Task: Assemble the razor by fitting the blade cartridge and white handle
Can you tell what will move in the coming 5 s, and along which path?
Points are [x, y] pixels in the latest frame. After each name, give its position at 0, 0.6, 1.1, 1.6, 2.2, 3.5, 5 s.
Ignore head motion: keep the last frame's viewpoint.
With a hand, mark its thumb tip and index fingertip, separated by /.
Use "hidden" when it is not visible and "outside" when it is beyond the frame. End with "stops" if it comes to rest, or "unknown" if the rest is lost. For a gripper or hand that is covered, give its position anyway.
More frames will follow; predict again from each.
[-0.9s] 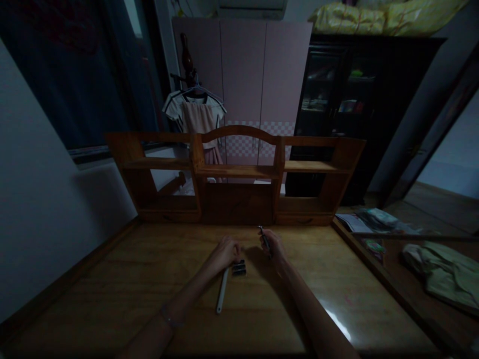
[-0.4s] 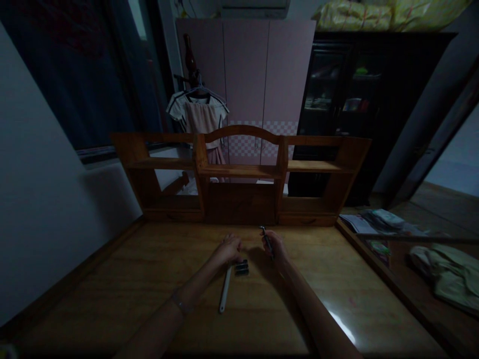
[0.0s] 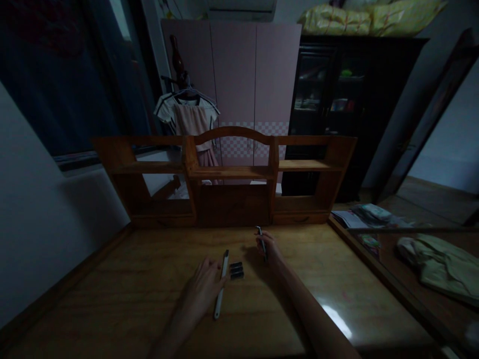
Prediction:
long white cleaning brush: [222, 283] [215, 240] [222, 239] [230, 239] stops
black and silver razor: [263, 243] [262, 244] [262, 242] [256, 240] [255, 243] [253, 247] [253, 247]
left hand: [226, 274]/[223, 270] [216, 244]/[217, 246] [221, 243]/[224, 242] [229, 243]/[233, 235] [230, 245]/[233, 235] [227, 243]/[231, 237] [226, 242]/[230, 236]
right hand: [259, 237]/[257, 235] [259, 234]/[257, 234] [257, 235]/[255, 233] [254, 236]/[250, 234] [254, 236]/[249, 242] stops

